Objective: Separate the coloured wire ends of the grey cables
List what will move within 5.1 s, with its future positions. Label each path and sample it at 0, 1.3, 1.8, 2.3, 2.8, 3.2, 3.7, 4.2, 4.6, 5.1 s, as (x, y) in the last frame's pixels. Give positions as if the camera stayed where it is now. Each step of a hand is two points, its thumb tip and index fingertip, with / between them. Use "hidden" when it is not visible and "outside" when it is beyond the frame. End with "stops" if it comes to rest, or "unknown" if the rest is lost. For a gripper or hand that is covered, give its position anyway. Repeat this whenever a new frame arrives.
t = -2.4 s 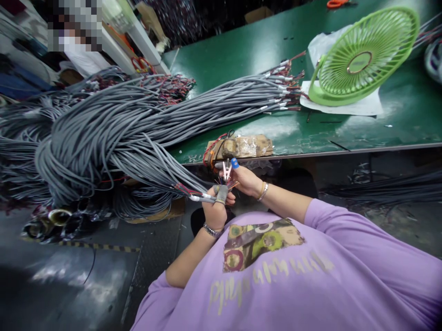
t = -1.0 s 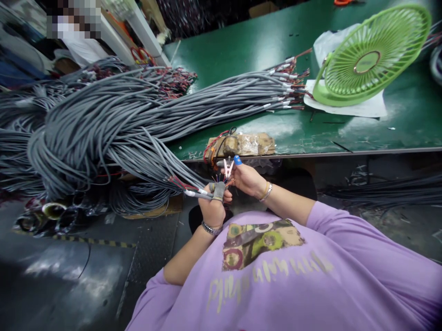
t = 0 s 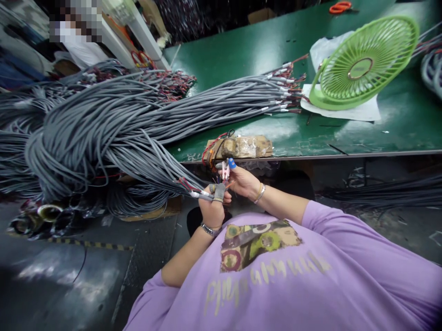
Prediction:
grey cable with coloured wire ends: (207, 195) (207, 204) (219, 199) (208, 201) (210, 204) (206, 202) (204, 203) (207, 190) (209, 191) (209, 200)
left hand: (222, 186)/(223, 191) (224, 196)/(226, 202) (235, 204)/(232, 210) (224, 194)/(227, 198) (230, 199)/(231, 202) (226, 197)/(229, 203) (223, 195)/(227, 200) (228, 184)/(231, 189) (229, 184)/(231, 191) (226, 192)/(230, 198)
right hand: (228, 155)/(222, 168) (228, 183)/(227, 187) (226, 200)/(228, 198) (227, 193)/(228, 192) (221, 196)/(226, 194) (223, 195)/(228, 194) (226, 176)/(228, 187) (228, 156)/(221, 170) (231, 154)/(222, 169) (229, 189)/(230, 189)

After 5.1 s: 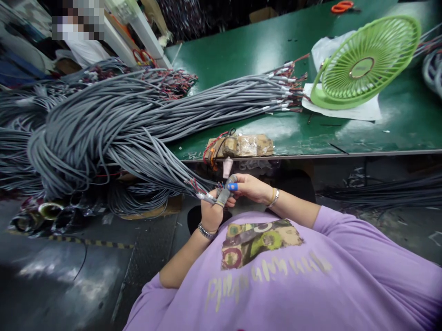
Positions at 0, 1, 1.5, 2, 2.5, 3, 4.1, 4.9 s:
grey cable with coloured wire ends: (210, 198) (204, 198) (209, 191) (205, 196) (214, 200) (210, 194) (206, 191) (209, 188)
left hand: (228, 190)/(231, 197) (222, 188)/(226, 192) (228, 182)/(231, 188) (224, 186)/(227, 191) (232, 193)/(233, 199) (231, 191)/(232, 197) (228, 184)/(231, 191) (231, 184)/(233, 191)
right hand: (230, 187)/(232, 187) (235, 164)/(231, 177) (232, 153)/(219, 168) (236, 153)/(224, 171) (227, 189)/(232, 190) (229, 189)/(231, 188) (232, 155)/(228, 169) (231, 154)/(225, 167)

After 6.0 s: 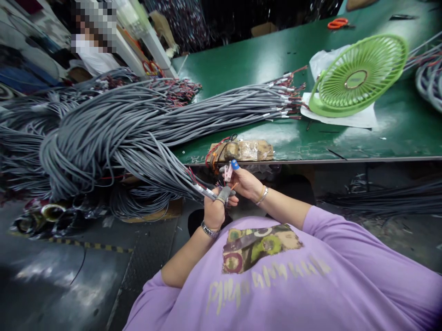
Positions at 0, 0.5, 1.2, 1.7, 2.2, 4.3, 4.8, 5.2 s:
grey cable with coloured wire ends: (210, 193) (214, 203) (213, 200) (205, 202) (201, 201) (211, 197) stops
left hand: (229, 187)/(232, 192) (232, 196)/(234, 201) (233, 195)/(234, 199) (223, 194)/(226, 199) (218, 193)/(222, 196) (230, 190)/(232, 193) (226, 189)/(229, 191) (226, 187)/(228, 190)
right hand: (233, 157)/(224, 170) (229, 188)/(233, 189) (232, 194)/(238, 194) (225, 192)/(232, 193) (228, 196)/(233, 196) unknown

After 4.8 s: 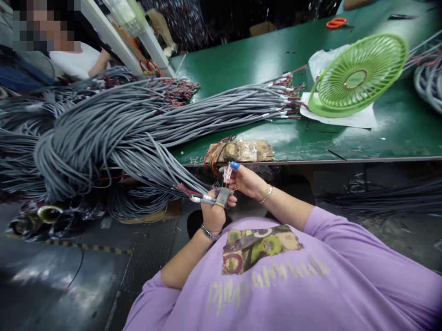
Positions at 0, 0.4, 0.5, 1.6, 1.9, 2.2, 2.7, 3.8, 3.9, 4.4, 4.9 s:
grey cable with coloured wire ends: (208, 199) (209, 196) (209, 196) (209, 193) (209, 194) (211, 201) (215, 200) (207, 194) (209, 195) (208, 201) (198, 205)
left hand: (226, 190)/(228, 192) (226, 188)/(228, 191) (226, 188)/(228, 191) (229, 186)/(232, 192) (230, 187)/(232, 193) (229, 195)/(233, 198) (232, 196)/(233, 202) (225, 187)/(229, 190) (227, 187)/(230, 190) (226, 193)/(229, 197) (216, 198)/(220, 201)
right hand: (230, 162)/(221, 172) (229, 159)/(224, 173) (229, 159)/(224, 173) (233, 157)/(222, 174) (235, 158)/(223, 174) (234, 185)/(231, 190) (233, 188)/(232, 189) (227, 161)/(224, 173) (227, 161)/(223, 172) (238, 162)/(231, 176) (242, 177)/(239, 184)

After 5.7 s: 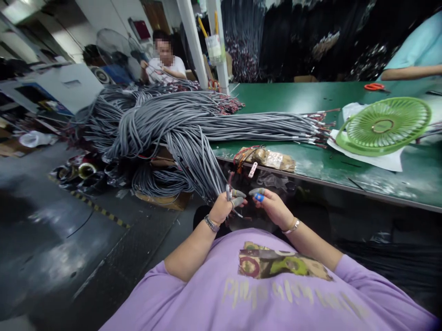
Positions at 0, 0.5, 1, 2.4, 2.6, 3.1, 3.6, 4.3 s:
grey cable with coloured wire ends: (229, 195) (240, 196) (209, 197) (239, 192) (235, 190) (238, 189) (232, 189) (236, 191)
left hand: (245, 199)/(244, 197) (245, 203)/(248, 201) (219, 200)/(225, 205) (249, 194)/(246, 204) (247, 189)/(244, 200) (249, 191)/(244, 199) (244, 188)/(242, 195) (247, 192)/(245, 201)
right hand: (255, 196)/(253, 195) (244, 198)/(244, 197) (266, 179)/(262, 181) (248, 185)/(249, 188) (248, 183)/(250, 187) (247, 185)/(251, 189) (247, 191)/(250, 194) (249, 187)/(249, 188)

